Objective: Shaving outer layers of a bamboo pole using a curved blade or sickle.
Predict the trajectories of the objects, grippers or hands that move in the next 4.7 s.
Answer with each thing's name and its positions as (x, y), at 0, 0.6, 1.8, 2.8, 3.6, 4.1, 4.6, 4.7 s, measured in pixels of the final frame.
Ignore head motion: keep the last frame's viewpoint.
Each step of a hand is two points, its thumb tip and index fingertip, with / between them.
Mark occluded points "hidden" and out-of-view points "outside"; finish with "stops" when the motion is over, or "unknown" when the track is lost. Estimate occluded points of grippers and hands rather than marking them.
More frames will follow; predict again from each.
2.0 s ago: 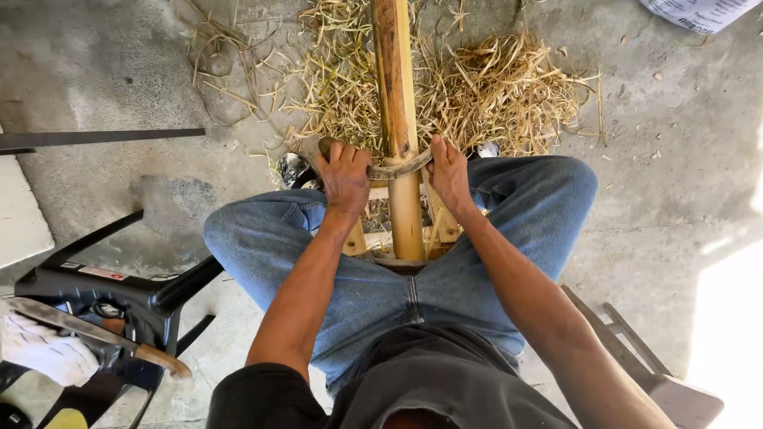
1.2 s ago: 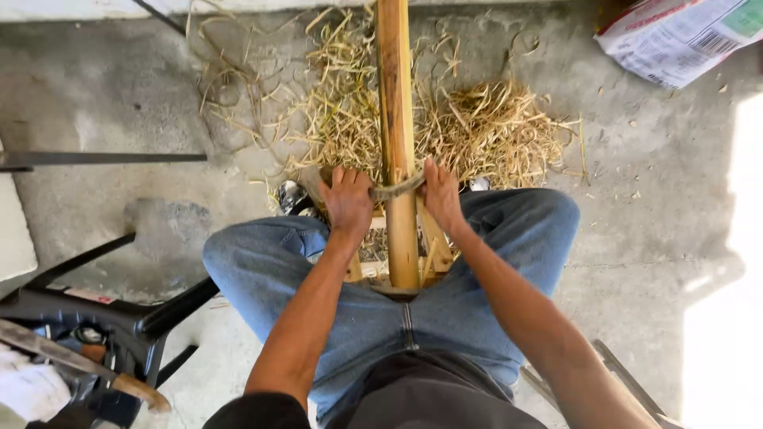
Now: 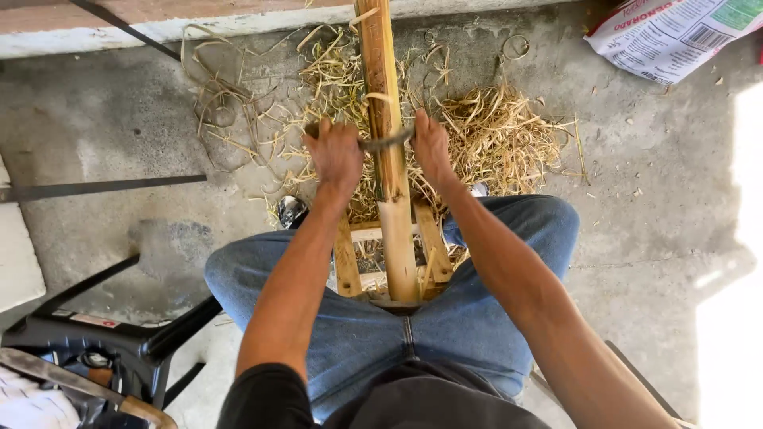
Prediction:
curved metal sickle: (371, 145) (364, 135) (360, 66) (366, 138) (369, 190) (364, 57) (366, 164) (358, 116)
left hand: (354, 138)/(354, 146) (349, 127)/(350, 133) (337, 66)/(341, 73) (353, 131)/(349, 137) (357, 172)/(352, 180) (342, 54)/(343, 67) (351, 148)/(346, 158) (345, 107)/(340, 116)
right hand: (421, 113)/(412, 132) (415, 112)/(413, 125) (408, 54)/(410, 58) (414, 105)/(411, 100) (412, 152)/(411, 158) (412, 26)/(413, 42) (406, 126)/(408, 144) (406, 82)/(404, 110)

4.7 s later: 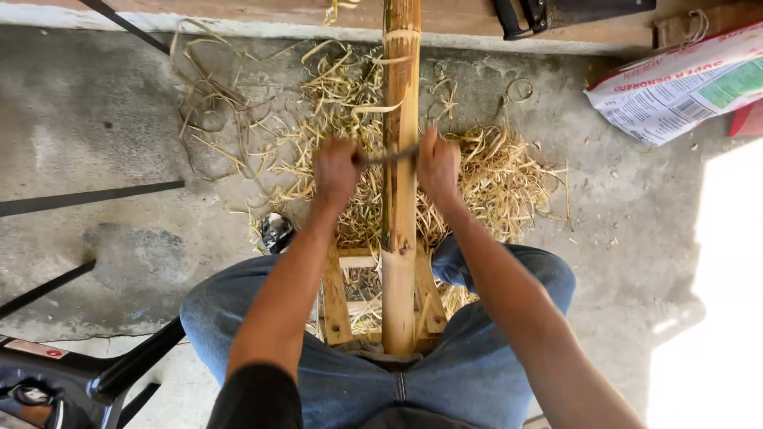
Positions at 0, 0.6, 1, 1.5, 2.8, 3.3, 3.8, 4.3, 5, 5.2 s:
curved metal sickle: (374, 160) (301, 225) (378, 274) (385, 232) (373, 268) (376, 276) (374, 282) (383, 270) (378, 282) (379, 276)
left hand: (363, 150)/(357, 159) (322, 242)/(332, 253) (372, 297)/(373, 309) (385, 250)/(372, 260) (361, 289)/(368, 301) (364, 294)/(370, 298) (365, 309)/(367, 317) (377, 299)/(374, 298) (373, 307)/(367, 301) (377, 308)/(373, 303)
right hand: (429, 131)/(422, 158) (493, 236)/(484, 252) (421, 272)/(421, 273) (425, 207)/(431, 211) (330, 279)/(350, 274) (345, 275)/(365, 285) (345, 292)/(368, 299) (350, 280)/(373, 292) (345, 297)/(367, 302) (346, 295)/(368, 303)

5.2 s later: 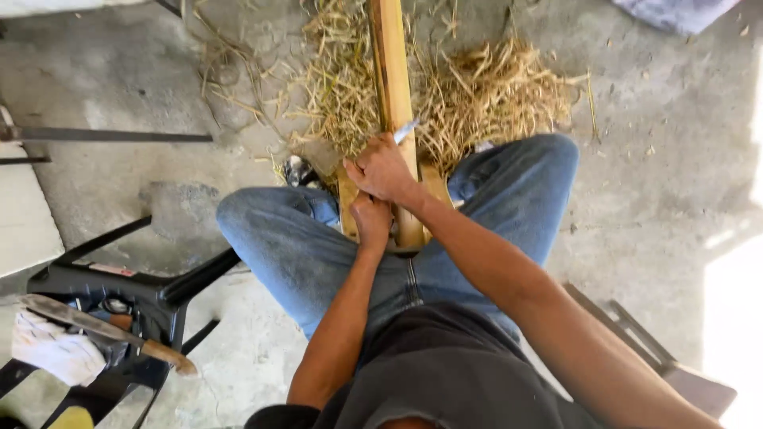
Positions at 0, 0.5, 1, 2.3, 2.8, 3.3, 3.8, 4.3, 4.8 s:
curved metal sickle: (378, 157) (378, 179) (378, 150) (378, 144) (375, 190) (381, 150) (379, 161) (386, 200) (378, 139)
left hand: (381, 192)/(378, 191) (375, 213)/(376, 210) (373, 177)/(371, 176) (373, 175)/(370, 176) (367, 218)/(368, 219) (371, 182)/(370, 184) (370, 187)/(369, 182) (369, 213)/(370, 216) (371, 166)/(371, 171)
right hand: (345, 170)/(369, 181) (347, 193)/(368, 199) (343, 155)/(366, 167) (342, 151)/(367, 162) (333, 200)/(359, 210) (342, 158)/(366, 171) (342, 167)/(366, 176) (346, 191)/(368, 199) (339, 148)/(362, 158)

